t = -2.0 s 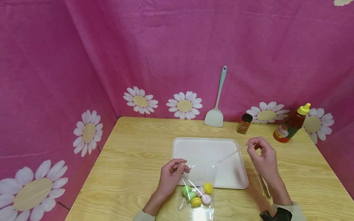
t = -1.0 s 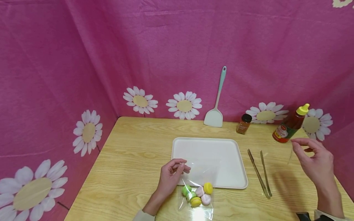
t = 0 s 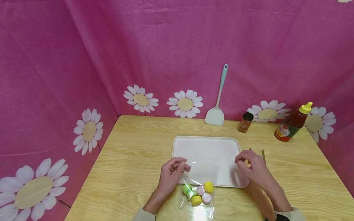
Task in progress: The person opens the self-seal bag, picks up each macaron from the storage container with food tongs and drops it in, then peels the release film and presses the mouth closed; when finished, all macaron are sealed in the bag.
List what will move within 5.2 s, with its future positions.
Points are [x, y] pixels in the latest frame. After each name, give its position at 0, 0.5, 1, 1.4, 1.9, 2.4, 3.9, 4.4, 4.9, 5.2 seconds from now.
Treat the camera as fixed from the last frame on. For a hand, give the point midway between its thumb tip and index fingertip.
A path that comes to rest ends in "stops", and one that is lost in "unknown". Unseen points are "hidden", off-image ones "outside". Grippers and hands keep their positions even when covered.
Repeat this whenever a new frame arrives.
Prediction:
thin release film strip: hidden hidden hidden hidden hidden hidden hidden hidden [221, 149] [197, 151]
right hand: [237, 159] [219, 163] [214, 164] [215, 164] [215, 165] [216, 163] [218, 167] [217, 164] [201, 165] [189, 166]

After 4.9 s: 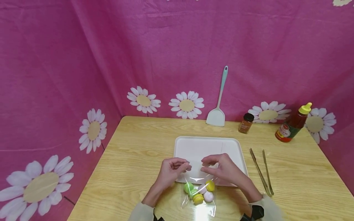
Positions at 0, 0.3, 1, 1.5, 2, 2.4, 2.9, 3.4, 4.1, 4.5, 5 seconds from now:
clear self-seal bag of macarons: [200, 188] [199, 190] [199, 191] [199, 191] [197, 190] [195, 189] [194, 189] [194, 188] [185, 186] [157, 187] [144, 173]
thin release film strip: [222, 149] [198, 150] [193, 155] [195, 156] hidden hidden hidden hidden [220, 179] stops
left hand: [190, 161] [191, 162] [189, 163] [188, 163] [187, 162] [184, 161] [183, 161] [182, 161] [172, 162] [147, 161] [137, 149]
right hand: [202, 164] [190, 165] [191, 169] [192, 168] [197, 168] [201, 167] [207, 166] [214, 168] [197, 170] [173, 171] [162, 159]

